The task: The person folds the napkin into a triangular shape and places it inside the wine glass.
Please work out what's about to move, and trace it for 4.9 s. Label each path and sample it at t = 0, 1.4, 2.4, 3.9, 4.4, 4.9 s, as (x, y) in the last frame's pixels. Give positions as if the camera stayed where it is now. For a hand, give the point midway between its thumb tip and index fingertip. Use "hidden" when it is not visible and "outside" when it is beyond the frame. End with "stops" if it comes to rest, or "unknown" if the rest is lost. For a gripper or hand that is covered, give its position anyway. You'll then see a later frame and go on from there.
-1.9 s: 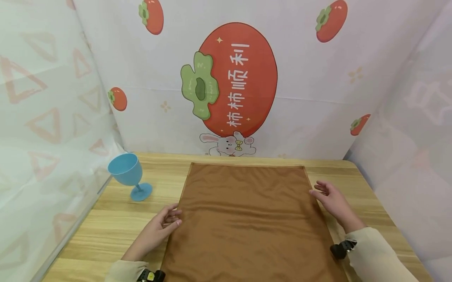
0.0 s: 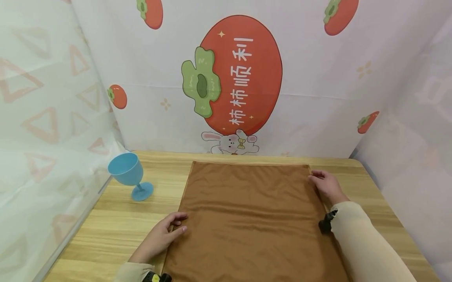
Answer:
brown cloth napkin: (254, 221) (252, 220) (251, 220) (245, 223) (241, 225) (236, 226)
right hand: (312, 174) (307, 169) (307, 166) (281, 173) (271, 181) (260, 189)

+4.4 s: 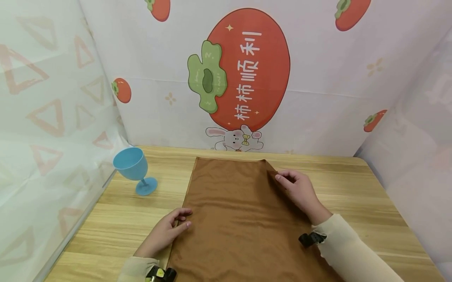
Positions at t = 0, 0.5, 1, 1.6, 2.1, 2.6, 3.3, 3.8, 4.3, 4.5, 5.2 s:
brown cloth napkin: (247, 220) (243, 222) (239, 223) (236, 224) (234, 227) (233, 228) (232, 229) (231, 232) (228, 235) (226, 236) (221, 238)
left hand: (191, 219) (191, 219) (191, 219) (191, 218) (191, 218) (191, 218) (191, 218) (191, 217) (188, 215) (186, 216) (177, 219)
right hand: (277, 177) (266, 185) (258, 195) (246, 206) (234, 216) (222, 228) (203, 251) (191, 269) outside outside outside

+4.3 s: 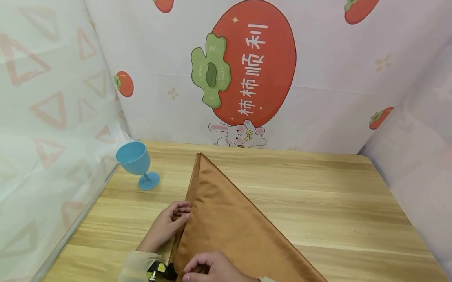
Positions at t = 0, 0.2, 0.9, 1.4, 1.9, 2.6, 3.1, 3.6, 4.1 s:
brown cloth napkin: (231, 231) (229, 232) (224, 234) (223, 237) stops
left hand: (190, 211) (188, 212) (180, 214) (177, 216) (179, 220) (180, 220) stops
right hand: (183, 280) outside outside outside outside outside (228, 276) (260, 262) (278, 262)

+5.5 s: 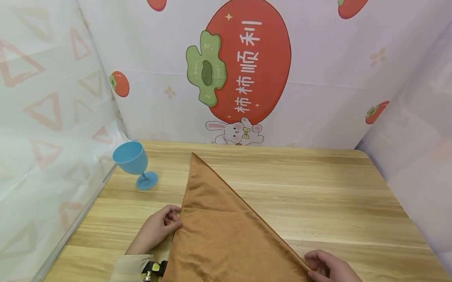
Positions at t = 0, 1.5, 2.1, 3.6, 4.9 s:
brown cloth napkin: (224, 237) (236, 234) (243, 234) (253, 217) (259, 215)
left hand: (181, 218) (184, 224) (184, 227) (203, 232) (202, 221)
right hand: (306, 267) (310, 238) (309, 219) (307, 180) (306, 200)

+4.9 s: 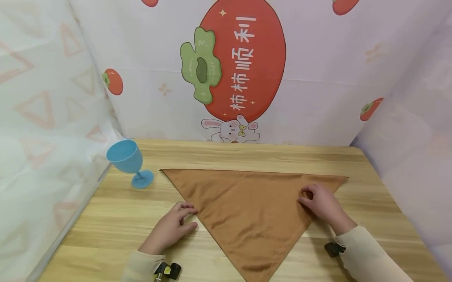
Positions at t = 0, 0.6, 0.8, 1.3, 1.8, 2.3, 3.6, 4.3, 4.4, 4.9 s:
brown cloth napkin: (254, 212) (251, 204) (251, 201) stops
left hand: (198, 219) (195, 209) (196, 205) (197, 204) (213, 211) (225, 220) (242, 244) stops
right hand: (302, 197) (298, 189) (297, 186) (295, 186) (285, 195) (273, 213) (252, 269) (251, 271) stops

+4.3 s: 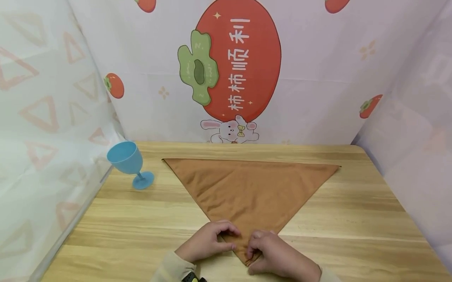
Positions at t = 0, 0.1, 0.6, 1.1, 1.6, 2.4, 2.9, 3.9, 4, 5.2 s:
left hand: (239, 244) (240, 244) (241, 245) (241, 248) (244, 258) (244, 259) (242, 255) (247, 248) stops
right hand: (247, 269) (246, 270) (245, 269) (245, 263) (246, 259) (243, 257) (245, 254) stops

